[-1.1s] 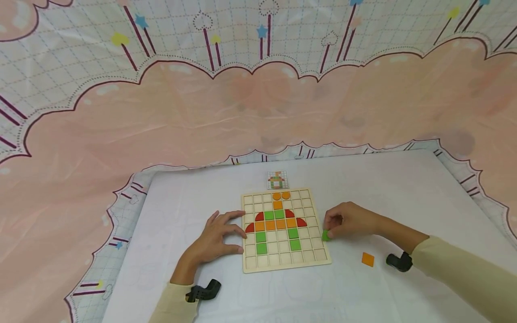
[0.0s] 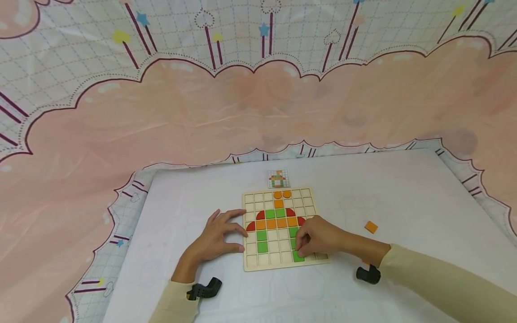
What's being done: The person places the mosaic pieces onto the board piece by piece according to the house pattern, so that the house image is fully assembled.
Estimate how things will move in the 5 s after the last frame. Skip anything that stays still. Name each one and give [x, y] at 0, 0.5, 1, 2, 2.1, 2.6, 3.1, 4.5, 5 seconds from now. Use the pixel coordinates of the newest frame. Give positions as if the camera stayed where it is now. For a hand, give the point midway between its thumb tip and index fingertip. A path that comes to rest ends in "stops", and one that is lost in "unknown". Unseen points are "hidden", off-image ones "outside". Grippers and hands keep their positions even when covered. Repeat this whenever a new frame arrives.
orange square tile: [372, 227] [372, 227] [372, 227] [371, 228] [371, 228] [370, 225] [354, 227] [288, 254] [286, 257]
right hand: [293, 254] [295, 255] [303, 251] [362, 227] [362, 226] [364, 225] [345, 226] [280, 251] [278, 255]

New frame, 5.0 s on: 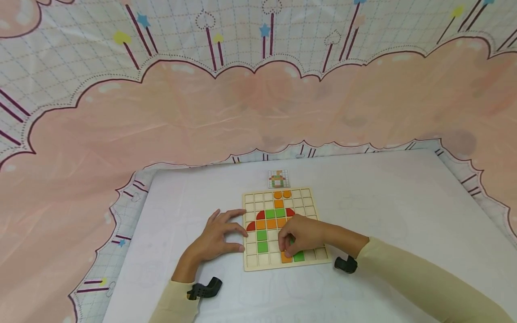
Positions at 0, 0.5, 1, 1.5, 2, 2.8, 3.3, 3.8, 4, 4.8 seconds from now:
orange square tile: [369, 258] [369, 258] [369, 258] [369, 258] [369, 258] [354, 239] [350, 236] [348, 235] [346, 234] [331, 233]
right hand: [279, 255] [282, 255] [299, 242] [341, 245] [357, 253] [348, 236] [346, 234] [343, 234] [342, 234] [327, 231]

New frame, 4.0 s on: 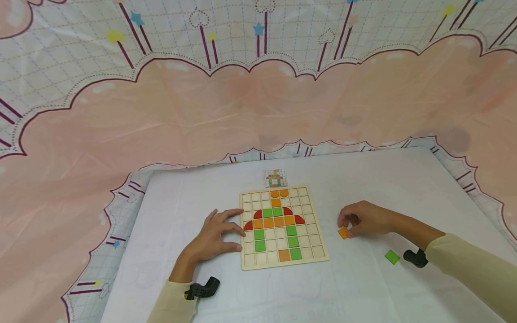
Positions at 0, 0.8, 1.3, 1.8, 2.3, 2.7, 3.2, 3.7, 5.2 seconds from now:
orange square tile: [343, 232] [328, 231] [295, 231] [273, 248] [272, 257] stops
green square tile: [392, 257] [392, 257] [392, 257] [392, 257] [392, 257] [392, 257] [392, 257] [392, 257] [372, 229]
right hand: [338, 233] [324, 229] [292, 231] [268, 245] [268, 255] [269, 255] [282, 247] [330, 239] [364, 231]

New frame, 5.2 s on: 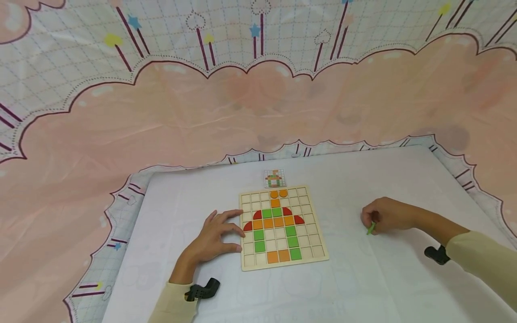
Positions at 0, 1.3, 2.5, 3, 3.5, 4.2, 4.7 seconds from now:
green square tile: [371, 228] [290, 229] [259, 254] [259, 255] stops
right hand: [363, 230] [292, 236] [264, 255] stops

